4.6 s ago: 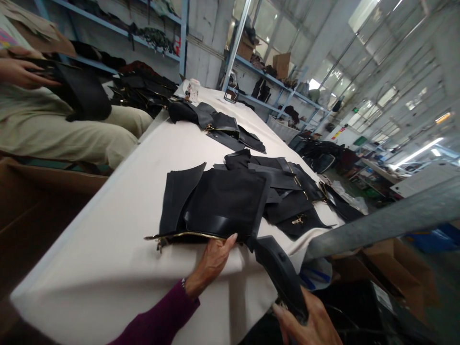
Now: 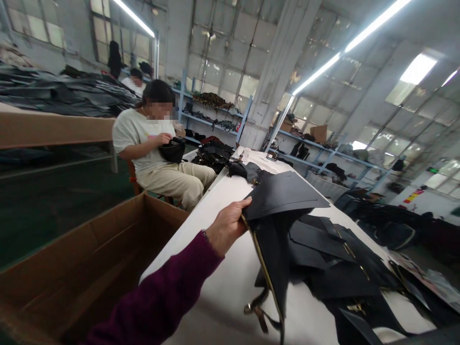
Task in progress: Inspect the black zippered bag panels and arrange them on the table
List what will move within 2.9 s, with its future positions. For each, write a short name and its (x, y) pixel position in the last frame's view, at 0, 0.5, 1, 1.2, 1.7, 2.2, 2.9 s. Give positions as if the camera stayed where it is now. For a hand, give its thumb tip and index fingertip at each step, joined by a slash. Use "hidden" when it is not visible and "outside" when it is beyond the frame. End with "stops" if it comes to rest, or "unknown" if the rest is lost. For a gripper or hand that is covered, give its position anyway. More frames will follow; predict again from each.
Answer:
black handheld iron: hidden hidden (290, 307) (269, 290) (273, 273) (320, 315) (300, 274)
black zippered bag panel: (277, 230) (271, 287) (261, 272) (265, 266) (255, 297) (260, 300) (261, 293)
left hand: (254, 201)/(259, 201) (233, 251)/(232, 240) (239, 249)/(230, 258) (239, 249)/(233, 256) (233, 254)/(233, 255) (252, 273)/(253, 262) (263, 251)/(270, 243)

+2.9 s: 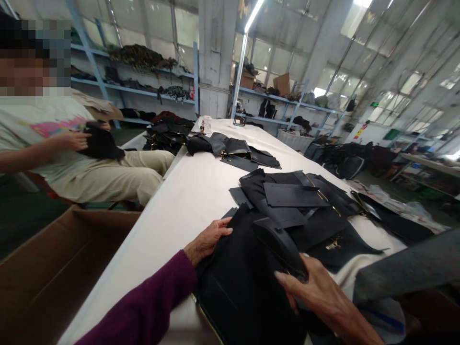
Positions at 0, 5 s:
black zippered bag panel: (241, 283) (201, 238)
left hand: (236, 234)/(243, 221) (186, 320)/(201, 320)

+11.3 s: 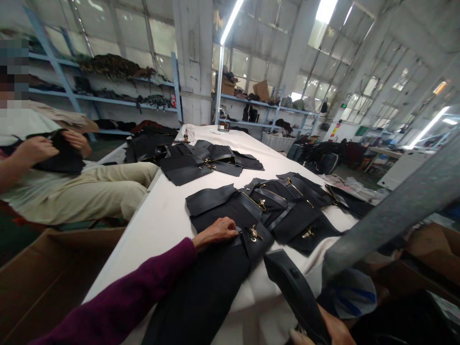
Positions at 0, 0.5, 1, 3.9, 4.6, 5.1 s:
black handheld iron: hidden (293, 294) (268, 286) (197, 279) (178, 290) (266, 285)
black zippered bag panel: (208, 278) (216, 281) (204, 291) (190, 289) (194, 302) (208, 298)
left hand: (236, 232)/(236, 232) (250, 232)/(245, 241) (230, 228)/(227, 242) (161, 237)/(159, 247) (158, 250)/(153, 262) (195, 267)/(202, 250)

